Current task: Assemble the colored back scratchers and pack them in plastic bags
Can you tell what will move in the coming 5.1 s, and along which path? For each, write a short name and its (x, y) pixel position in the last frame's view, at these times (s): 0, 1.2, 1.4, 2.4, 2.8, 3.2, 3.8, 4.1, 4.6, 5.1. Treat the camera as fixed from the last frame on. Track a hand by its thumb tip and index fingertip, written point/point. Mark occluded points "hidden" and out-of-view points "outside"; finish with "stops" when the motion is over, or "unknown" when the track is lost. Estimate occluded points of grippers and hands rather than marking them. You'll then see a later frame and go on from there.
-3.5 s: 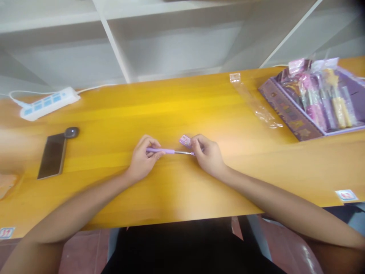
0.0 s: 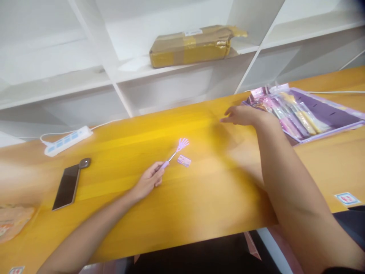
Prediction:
purple telescopic back scratcher: (169, 160) (159, 109) (167, 105) (170, 96) (173, 97) (151, 125) (155, 127) (153, 125) (157, 113) (176, 96)
left hand: (164, 168)/(168, 166) (99, 124)/(105, 127) (71, 124)/(78, 126) (75, 129)/(82, 135) (96, 126)/(96, 133) (134, 133)/(136, 139) (137, 134)/(138, 138) (134, 132)/(135, 137) (118, 127)/(120, 131) (81, 130)/(83, 134)
right hand: (220, 121)/(225, 117) (217, 93)/(206, 91) (252, 86)/(240, 83) (270, 68)/(268, 71) (250, 76)/(253, 80) (180, 122)/(179, 124) (184, 121)/(184, 123) (186, 121)/(182, 121) (204, 99)/(201, 95) unknown

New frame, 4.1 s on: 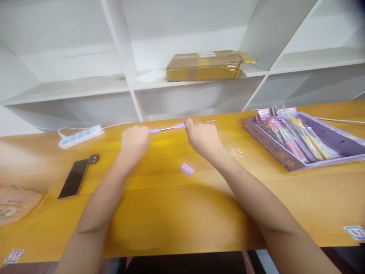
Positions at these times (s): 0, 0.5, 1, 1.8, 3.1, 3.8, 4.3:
purple telescopic back scratcher: (162, 130) (167, 119) (186, 107) (183, 108) (167, 130) (164, 133) (172, 105)
left hand: (144, 135)/(144, 139) (130, 128)/(131, 132) (98, 126)/(98, 130) (98, 125)/(100, 131) (149, 134)/(150, 141) (143, 137)/(144, 143) (101, 121)/(102, 127)
right hand: (194, 130)/(190, 129) (212, 112)/(210, 108) unknown

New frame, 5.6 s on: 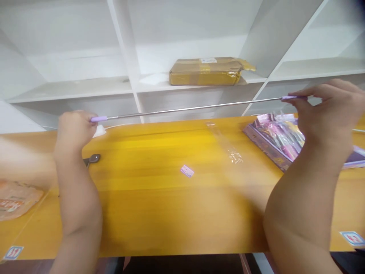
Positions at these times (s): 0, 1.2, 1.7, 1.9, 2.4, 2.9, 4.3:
purple telescopic back scratcher: (191, 109) (176, 152) (170, 151) (178, 158) (175, 157) (205, 160) (204, 186)
clear plastic bag: (225, 143) (225, 143) (236, 138) (207, 150) (168, 168) (176, 164) (178, 153)
left hand: (92, 122)/(94, 127) (171, 159)/(167, 164) (173, 163)/(175, 160) (180, 173)/(184, 173) (181, 172)/(185, 172) (182, 174)/(190, 176) (181, 177)/(187, 165)
right hand: (284, 95)/(291, 92) (218, 148)/(226, 141) (222, 143)/(227, 132) (205, 159)/(203, 148) (191, 174)/(188, 157) (203, 157)/(197, 164) (198, 175)/(192, 177)

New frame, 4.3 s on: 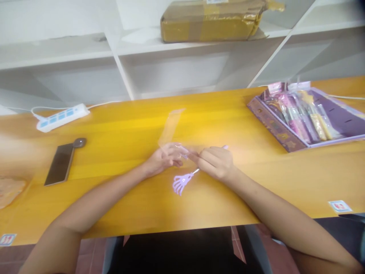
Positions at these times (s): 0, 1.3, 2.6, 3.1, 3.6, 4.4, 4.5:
purple telescopic back scratcher: (200, 168) (194, 149) (191, 151) (186, 153) (179, 152) (170, 151) (169, 151)
clear plastic bag: (169, 133) (136, 138) (139, 137) (135, 140) (133, 137) (138, 143) (138, 140)
left hand: (174, 161)/(181, 146) (166, 141)/(163, 145) (175, 150)/(178, 150) (178, 154)/(177, 159) (181, 159)/(180, 165) (173, 147)/(174, 158) (172, 148)/(175, 158)
right hand: (194, 156)/(187, 159) (193, 151)/(194, 154) (190, 151)/(188, 136) (184, 162)/(186, 134) unknown

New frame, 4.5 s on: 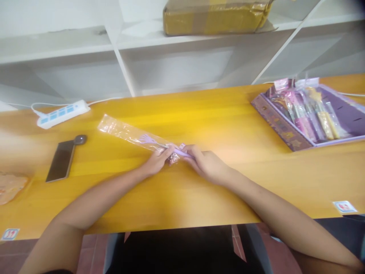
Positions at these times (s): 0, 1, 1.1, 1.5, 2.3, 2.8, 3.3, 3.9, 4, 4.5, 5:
purple telescopic back scratcher: (171, 148) (154, 145) (155, 142) (156, 137) (181, 136) (177, 130) (167, 128) (180, 130) (181, 131) (176, 131) (177, 133)
clear plastic bag: (139, 138) (136, 137) (137, 131) (148, 129) (180, 132) (176, 126) (164, 122) (180, 119) (182, 119) (173, 121) (174, 120)
left hand: (174, 145)/(176, 156) (177, 153)/(179, 168) (177, 152)/(179, 167) (183, 160)/(180, 172) (184, 168)/(184, 171) (179, 150)/(178, 157) (178, 149)/(177, 144) (183, 161)/(186, 151) (185, 165)/(187, 152) (184, 160)/(185, 154) (183, 162)/(187, 153)
right hand: (185, 158)/(184, 152) (185, 163)/(183, 160) (184, 163)/(182, 160) (182, 164)/(182, 163) (176, 168)/(171, 154) (184, 158)/(177, 143) (183, 161)/(179, 156) (182, 160)/(182, 160) (182, 160)/(183, 159) (183, 156)/(187, 151) (181, 166)/(179, 166)

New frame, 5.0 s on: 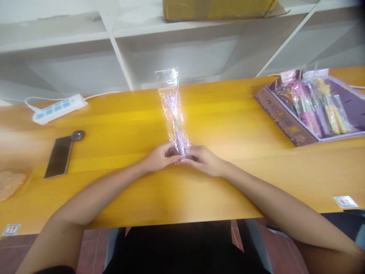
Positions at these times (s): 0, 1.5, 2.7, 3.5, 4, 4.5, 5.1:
purple telescopic back scratcher: (177, 128) (179, 133) (171, 167) (174, 182) (174, 186) (175, 188) (175, 190)
clear plastic bag: (174, 115) (176, 123) (170, 163) (176, 184) (177, 190) stops
small purple label card: (185, 145) (185, 145) (187, 146) (188, 145) (187, 148) (190, 148) (193, 143)
left hand: (183, 158)/(187, 149) (184, 160)/(187, 154) (163, 128)/(161, 124) (173, 145)/(175, 134) (175, 148)/(178, 138) stops
right hand: (181, 162)/(178, 162) (187, 158)/(190, 169) (186, 149)/(191, 148) (189, 152)/(190, 142) (193, 153)/(194, 145) (187, 156)/(186, 145) (189, 145)/(192, 140)

